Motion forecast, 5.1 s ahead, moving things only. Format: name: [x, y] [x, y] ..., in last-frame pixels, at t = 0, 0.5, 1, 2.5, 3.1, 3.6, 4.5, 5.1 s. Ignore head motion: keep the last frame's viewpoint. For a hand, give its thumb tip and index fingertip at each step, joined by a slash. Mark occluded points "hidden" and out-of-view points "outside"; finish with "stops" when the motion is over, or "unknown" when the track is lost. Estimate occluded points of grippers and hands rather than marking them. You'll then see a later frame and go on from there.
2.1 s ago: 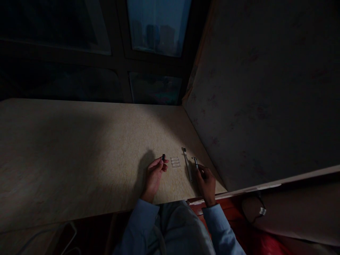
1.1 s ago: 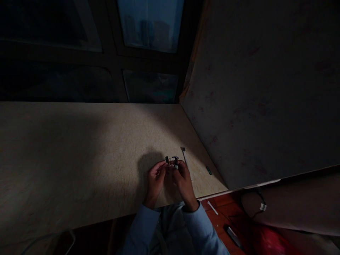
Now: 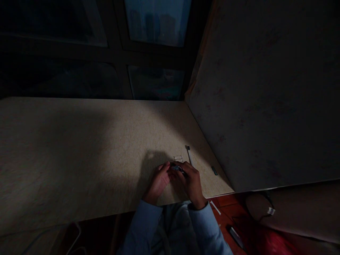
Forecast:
metal razor handle: [182, 171] [181, 165] [179, 166] [179, 170] [183, 172] [183, 170] [207, 167] [203, 164]
razor blade cartridge: [174, 166] [176, 162] [174, 163] [174, 166] [178, 168] [179, 166] [203, 159] [197, 158]
left hand: [169, 163]/[174, 165] [166, 161]/[173, 159] [169, 167]/[172, 159] [172, 170]/[176, 161] [177, 172]/[180, 163] [176, 169]/[179, 162] [177, 167]/[178, 165] [176, 166]/[177, 165]
right hand: [175, 169]/[171, 165] [179, 168]/[174, 163] [178, 170]/[173, 167] [179, 173]/[173, 167] [182, 175]/[176, 170] [183, 173]/[178, 169] [204, 168]/[201, 162] [201, 164]/[200, 166]

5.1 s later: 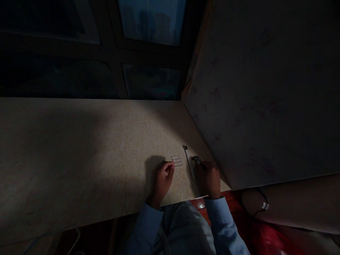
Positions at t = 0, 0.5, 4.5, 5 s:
left hand: [173, 167]/[175, 165] [173, 167]/[175, 165] [178, 165]/[177, 157] [178, 164]/[174, 154]
right hand: [199, 163]/[197, 165] [205, 168]/[203, 166] [199, 194]/[197, 199] [189, 173]/[191, 165]

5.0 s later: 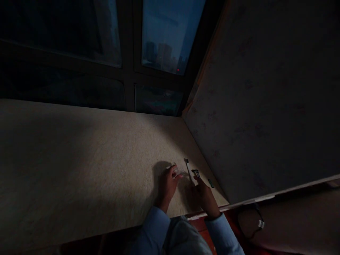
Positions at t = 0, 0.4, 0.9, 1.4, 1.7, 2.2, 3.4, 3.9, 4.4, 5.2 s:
right hand: [192, 186]/[192, 178] [192, 189]/[192, 182] [191, 188]/[190, 182] [195, 190]/[194, 181] [202, 187]/[200, 182] [205, 184]/[204, 181] [191, 186]/[190, 184] [193, 185]/[193, 186] [191, 188]/[192, 193] [201, 183]/[198, 185]

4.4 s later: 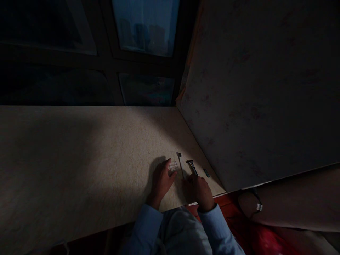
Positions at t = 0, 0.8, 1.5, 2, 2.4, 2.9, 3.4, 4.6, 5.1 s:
right hand: [185, 180]/[187, 185] [195, 174]/[193, 176] [196, 174]/[196, 173] [197, 173]/[196, 171] [198, 178]/[196, 174] [197, 180]/[195, 176] [196, 185]/[195, 178] [197, 184]/[201, 193] [194, 184]/[199, 194]

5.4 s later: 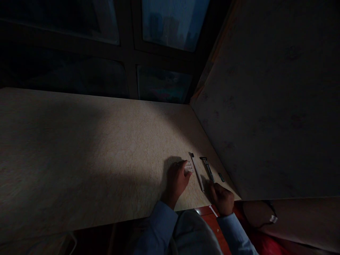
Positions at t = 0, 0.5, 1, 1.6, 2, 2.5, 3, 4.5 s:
white toothbrush with dark bristles: [197, 172] [196, 169] [200, 169] [218, 171] [218, 169] [218, 170] [217, 167] [217, 167]
dark green-edged razor cartridge: [222, 177] [222, 177] [222, 177] hidden hidden hidden hidden [201, 175]
left hand: [190, 173]/[188, 161] [189, 172]/[186, 159] [188, 171]/[186, 160] [195, 177]/[193, 165] [199, 176]/[198, 165] [200, 176]/[198, 165] [198, 179]/[198, 166] [197, 179]/[196, 167]
right hand: [210, 184]/[212, 193] [200, 179]/[203, 179] [202, 179]/[204, 180] [218, 179]/[219, 182] [217, 179]/[217, 176] [221, 179]/[219, 176] [223, 175]/[220, 176] [206, 180]/[200, 178]

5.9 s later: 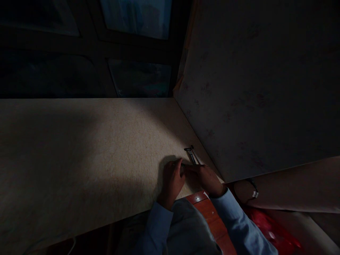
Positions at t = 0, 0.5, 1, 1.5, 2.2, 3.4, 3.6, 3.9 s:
right hand: [189, 170]/[184, 166] [186, 165]/[182, 165] [186, 165]/[184, 167] [193, 166]/[191, 165] [189, 169]/[190, 163] [203, 159]/[204, 158] [203, 159]/[204, 160] [203, 160]/[204, 162]

